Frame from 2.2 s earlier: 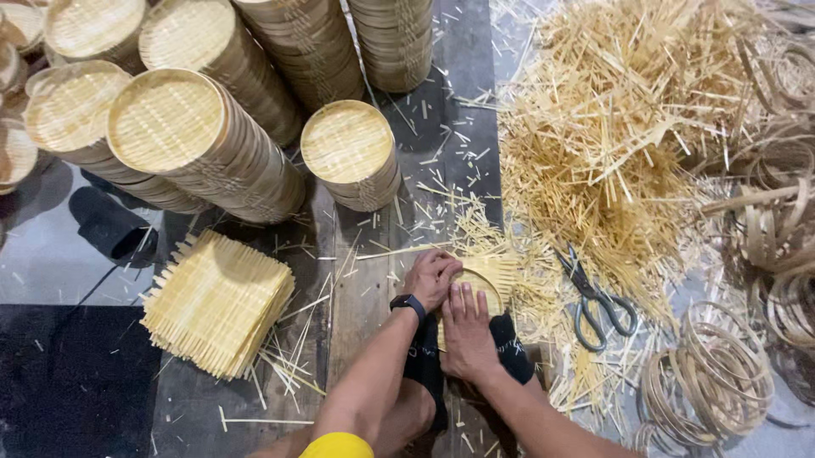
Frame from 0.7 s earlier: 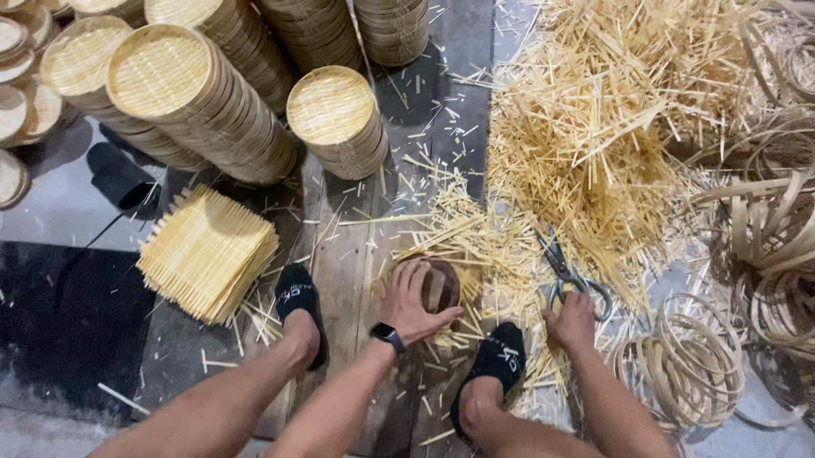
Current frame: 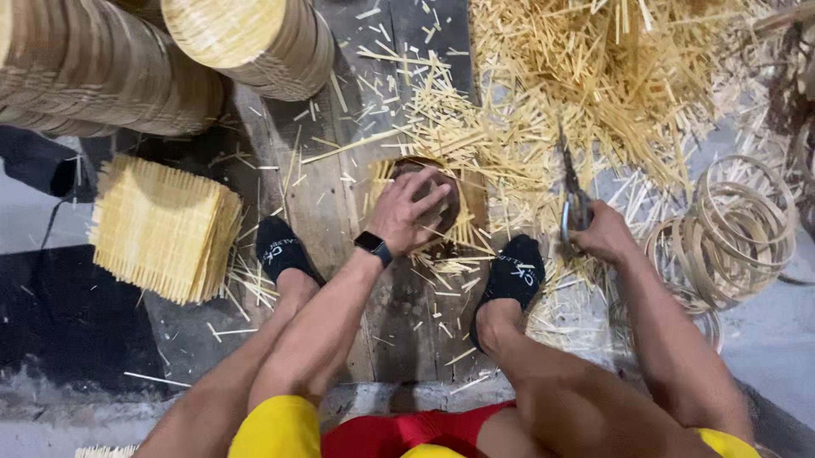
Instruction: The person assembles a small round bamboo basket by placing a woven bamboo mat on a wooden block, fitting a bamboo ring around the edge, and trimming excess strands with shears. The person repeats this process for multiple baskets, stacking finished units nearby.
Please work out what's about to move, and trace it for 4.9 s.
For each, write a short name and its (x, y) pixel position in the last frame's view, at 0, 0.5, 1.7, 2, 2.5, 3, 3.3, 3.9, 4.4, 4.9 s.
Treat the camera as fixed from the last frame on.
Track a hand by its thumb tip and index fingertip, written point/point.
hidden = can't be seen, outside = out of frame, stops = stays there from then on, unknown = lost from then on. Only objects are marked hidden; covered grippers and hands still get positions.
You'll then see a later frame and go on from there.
large metal shears: (574, 201) (514, 209) (516, 182) (513, 183) (517, 184) (511, 181) (523, 186) (504, 184) (516, 186) (597, 166)
round wooden block with handle: (427, 195) (435, 202) (440, 203) (441, 206) (438, 203) (446, 205) (443, 202) (448, 207) (444, 204) (435, 207)
small round bamboo basket: (423, 198) (432, 203) (436, 204) (436, 205) (438, 203) (443, 205) (439, 203) (442, 207) (440, 204) (435, 207)
left hand: (436, 220)/(453, 188) (452, 224)/(417, 177) (462, 224)/(400, 170) (445, 235)/(425, 174) (455, 227)/(395, 182) (443, 236)/(442, 177) (463, 239)/(447, 183) (457, 243)/(453, 176) (450, 244)/(466, 186) (429, 159)/(418, 156)
right hand: (560, 230)/(578, 220) (520, 232)/(544, 205) (525, 193)/(549, 182) (532, 188)/(545, 181) (521, 197)/(551, 180) (523, 199)/(549, 187) (531, 193)/(554, 184) (530, 196)/(548, 189) (531, 194)/(546, 188) (608, 194)/(615, 180)

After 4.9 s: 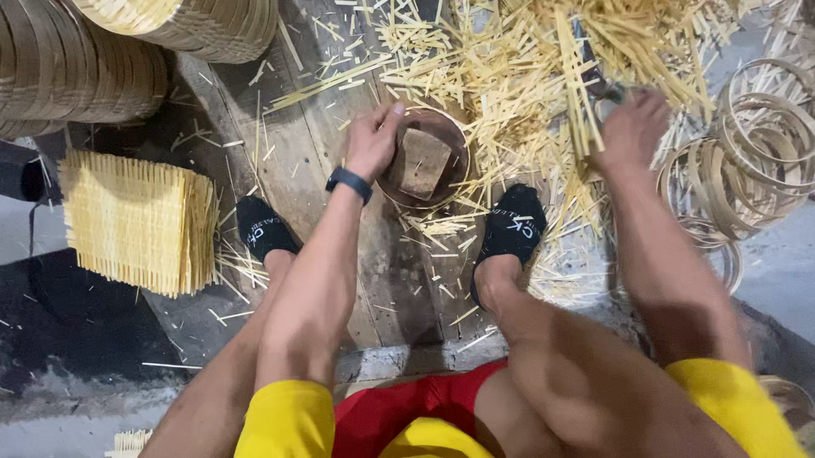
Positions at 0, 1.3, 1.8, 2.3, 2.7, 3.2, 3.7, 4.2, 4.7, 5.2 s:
round wooden block with handle: (422, 158) (429, 157) (429, 159) (488, 149) (522, 144) (511, 141) (512, 140) (430, 129) (423, 131) hidden
small round bamboo basket: (422, 158) (425, 163) (412, 163) (394, 160) (372, 154) outside outside outside stops
square woven bamboo mat: (127, 221) (127, 221) (127, 221) (127, 221) (127, 221) (127, 221) (127, 221) (127, 221) (119, 198) (392, 147)
left hand: (406, 103)/(395, 101) (393, 177)/(397, 172) (395, 180)/(392, 166) (354, 136)/(365, 164) (434, 187)/(408, 149) (202, 12)/outside (196, 13)/outside (227, 137)/(163, 99) (160, 206)/(145, 195) (400, 221)/(405, 190)
right hand: (615, 116)/(623, 99) (475, 178)/(474, 177) (468, 178)/(488, 149) (505, 159)/(503, 146) (541, 156)/(526, 138) (529, 154)/(518, 131) (532, 152)/(523, 130) (451, 134)/(442, 146) (464, 142)/(461, 146) (468, 125)/(464, 130)

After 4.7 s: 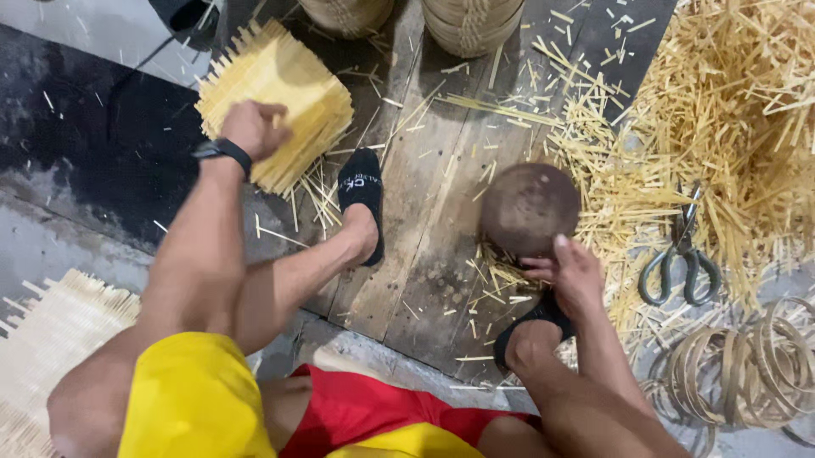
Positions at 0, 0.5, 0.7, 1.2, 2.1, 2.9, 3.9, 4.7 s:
square woven bamboo mat: (270, 102) (517, 211) (518, 213) (486, 220) (545, 231) stops
thin bamboo ring: hidden hidden hidden hidden (722, 336) (583, 288) (534, 211) (522, 215)
left hand: (290, 128)/(284, 112) (485, 269)/(508, 249) (485, 233)/(482, 215) (440, 209)/(436, 195) (691, 272)/(698, 256) (571, 161)/(563, 215) (490, 174)/(491, 168) (476, 198)/(474, 188)
right hand: (561, 241)/(550, 241) (576, 231)/(568, 232) (554, 239)/(559, 234) (619, 270)/(639, 263) (772, 306)/(792, 288) (578, 219)/(602, 203) (585, 219)/(593, 214) (575, 219)/(582, 214)

